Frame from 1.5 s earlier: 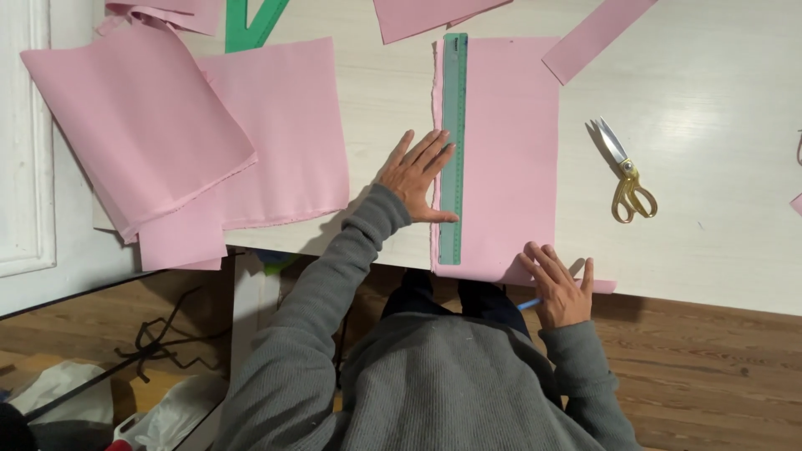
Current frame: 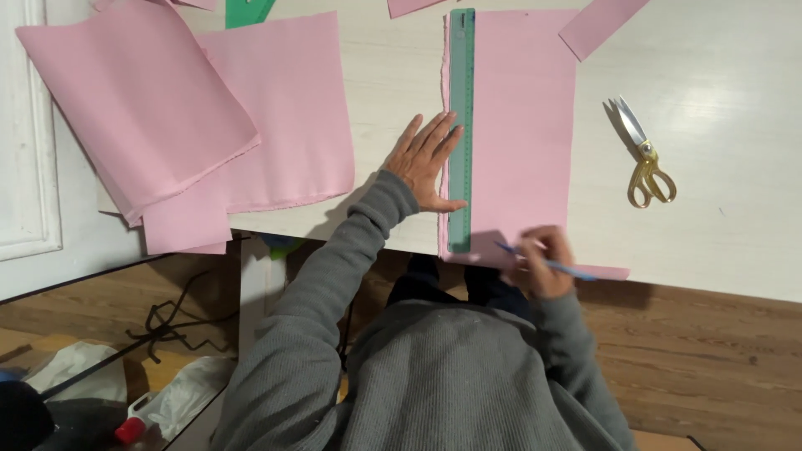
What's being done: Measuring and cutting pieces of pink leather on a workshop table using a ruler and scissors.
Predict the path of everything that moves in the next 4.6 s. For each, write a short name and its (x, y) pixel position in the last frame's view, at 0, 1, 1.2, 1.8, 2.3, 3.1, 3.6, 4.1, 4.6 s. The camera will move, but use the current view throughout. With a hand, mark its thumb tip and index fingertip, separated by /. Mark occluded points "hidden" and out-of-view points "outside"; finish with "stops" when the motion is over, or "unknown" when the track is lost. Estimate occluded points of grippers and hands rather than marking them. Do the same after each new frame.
green straight ruler: (460, 130) (460, 130) (460, 130) (466, 124) (535, 236) (563, 218) (562, 215) (571, 220) (571, 220)
blue pen: (546, 263) (508, 272) (549, 270) (525, 195) (541, 140) (547, 137) (572, 123) (510, 183) (504, 186)
long notched pink leather sheet: (514, 144) (514, 144) (514, 144) (520, 143) (530, 169) (532, 168) (537, 153) stops
left hand: (463, 208)/(458, 128) (463, 207)/(458, 128) (463, 206)/(458, 126) (479, 193)/(464, 115) (550, 275)/(521, 225) (525, 270)/(517, 218) (528, 272)/(518, 217) (529, 272)/(508, 224) (531, 271)/(514, 218)
right hand: (531, 244)/(530, 244) (484, 258)/(504, 258) (530, 239)/(525, 233) (555, 171)/(519, 139) (566, 125)/(529, 96) (574, 127)/(535, 103) (563, 117)/(555, 93) (485, 186)/(493, 178) (480, 189)/(490, 182)

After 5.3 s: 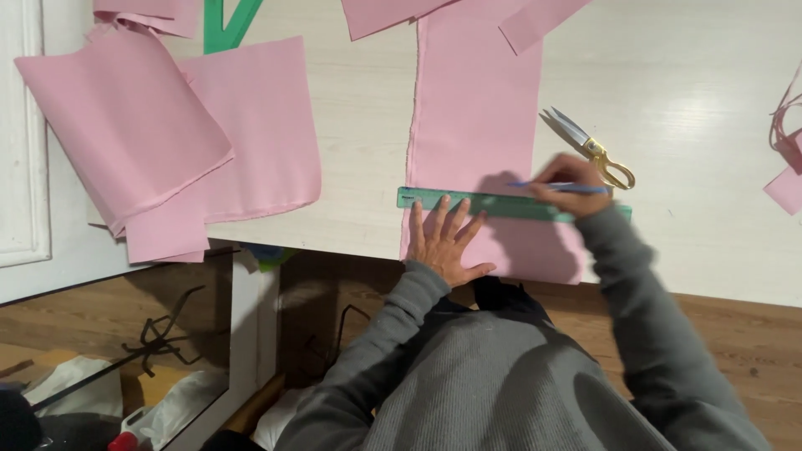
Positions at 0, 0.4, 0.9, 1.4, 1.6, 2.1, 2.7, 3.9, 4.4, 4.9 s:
green straight ruler: (514, 207) (514, 207) (514, 207) (425, 234) (385, 204) (345, 37) stops
blue pen: (561, 188) (444, 185) (511, 183) (510, 214) (512, 211) (545, 202) (771, 125) stops
gold-handled scissors: (593, 149) (593, 149) (593, 149) (593, 149) (593, 149) (593, 149) (610, 163) (557, 175) (597, 187) outside
long notched pink leather sheet: (474, 150) (474, 150) (474, 150) (474, 150) (474, 150) (474, 150) (486, 160) (414, 192) (449, 148) (449, 148)
long pink leather strip: (545, 19) (545, 19) (545, 19) (545, 19) (545, 19) (545, 19) (545, 19) (545, 19) (545, 19) outside
left hand: (490, 271)/(480, 214) (494, 268)/(478, 211) (494, 269)/(478, 223) (428, 246)/(404, 210) (403, 207)/(370, 172) (435, 216)/(425, 166) (428, 230)/(394, 208) (387, 163)/(368, 124) (544, 54)/(551, 21) outside
right hand: (532, 192)/(540, 186) (431, 185)/(441, 177) (489, 173)/(488, 169) (530, 184)/(504, 171) (525, 183)/(503, 169) (553, 176)/(543, 161) (611, 190)/(620, 170) (556, 189)/(563, 182) (562, 215)/(581, 199) (773, 194)/(769, 208)

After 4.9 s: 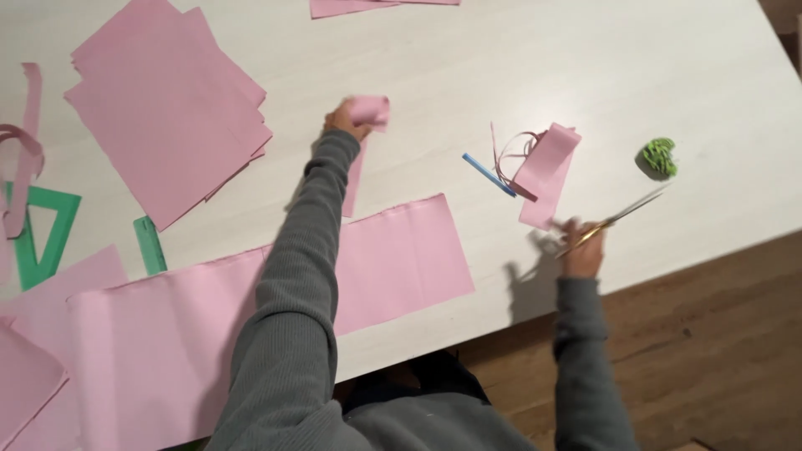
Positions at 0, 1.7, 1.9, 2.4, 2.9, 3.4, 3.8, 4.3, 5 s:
gold-handled scissors: (604, 224) hidden hidden hidden (423, 341) (405, 399) (385, 378) (406, 399) (388, 404)
long notched pink leather sheet: (251, 313) (251, 313) (251, 313) (251, 313) (251, 313) (296, 349) (282, 354) stops
long pink leather strip: (362, 135) (76, 202) outside (99, 177) hidden hidden hidden hidden hidden
left hand: (370, 127)/(348, 91) outside outside (63, 198)/(69, 202) (288, 321)/(274, 292) (345, 346)/(321, 316) (347, 352)/(321, 325) (357, 364)/(316, 328) (329, 367)/(296, 325)
right hand: (569, 221)/(578, 228) (483, 252)/(511, 224) unknown

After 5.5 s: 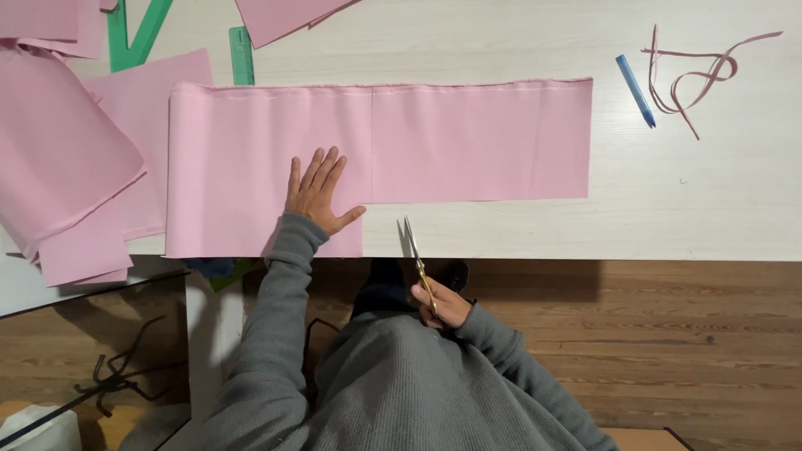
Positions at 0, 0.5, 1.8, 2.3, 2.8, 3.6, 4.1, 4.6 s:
gold-handled scissors: (420, 266) (475, 255) (677, 214) (654, 208) (599, 225) (467, 206) (491, 152) (485, 149)
long notched pink leather sheet: (373, 148) (373, 148) (373, 148) (373, 148) (365, 165) (325, 167) stops
left hand: (362, 211)/(341, 157) (359, 209)/(337, 159) (344, 227)/(326, 177) (344, 227)/(325, 176) (355, 225)/(334, 177) (384, 203)/(381, 163) stops
right hand: (416, 287)/(420, 298) (469, 286)/(471, 284) (645, 217)/(639, 226) (602, 209)/(632, 214) (535, 202)/(570, 203) (447, 200)/(456, 175) (476, 176)/(495, 132) (477, 183)/(501, 142)

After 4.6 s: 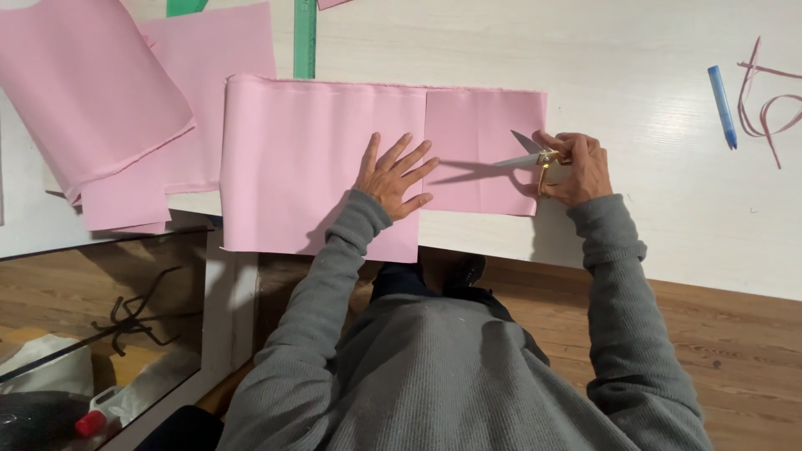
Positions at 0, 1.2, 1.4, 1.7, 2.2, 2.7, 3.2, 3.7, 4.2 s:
gold-handled scissors: (543, 158) (534, 168) (545, 168) (562, 188) (746, 118) (800, 40) (689, 202) (662, 200) (658, 208)
long notched pink leather sheet: (380, 153) (380, 153) (387, 153) (433, 157) (531, 161) (543, 102) (532, 116) (507, 125) (513, 125)
left hand: (431, 198)/(435, 161) (432, 205)/(435, 160) (437, 203)/(427, 154) (485, 196)/(477, 148) (404, 198)/(406, 154) (474, 214)/(454, 170) (494, 228)/(478, 172) (419, 200)/(429, 162) (426, 221)/(434, 179)
right hand: (528, 192)/(561, 154) (534, 211)/(551, 128) (523, 210)/(551, 135) (555, 197)/(587, 158) (723, 123)/(738, 131) (783, 10)/(777, 16) (651, 220)/(669, 209) (652, 229)/(673, 211) (612, 232)/(617, 225)

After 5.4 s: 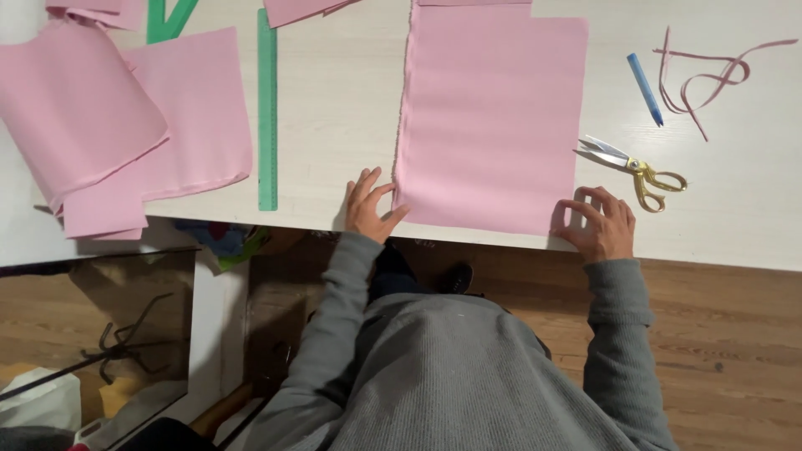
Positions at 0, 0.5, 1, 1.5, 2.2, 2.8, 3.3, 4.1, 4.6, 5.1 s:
gold-handled scissors: (634, 168) (634, 168) (634, 168) (649, 166) (650, 170) (596, 248) (431, 262) (433, 248) (437, 241) (438, 237)
long notched pink leather sheet: (491, 100) (491, 100) (504, 95) (510, 97) (513, 95) (511, 107) (514, 119) stops
left hand: (408, 211)/(394, 191) (410, 199)/(391, 185) (412, 200)/(397, 187) (411, 200)/(407, 200) (421, 207)/(415, 212) (424, 211)/(420, 219) (430, 219)/(425, 229) (433, 226)/(428, 235) (435, 229)/(431, 238) (437, 236)/(432, 243)
right hand: (556, 237)/(565, 206) (556, 233)/(568, 203) (640, 145)/(648, 136) (683, 167)/(683, 157) (653, 201)/(669, 186) (572, 252)/(563, 257) (444, 278)/(431, 297) (434, 278)/(429, 290) (437, 271)/(430, 285) (440, 266)/(434, 282)

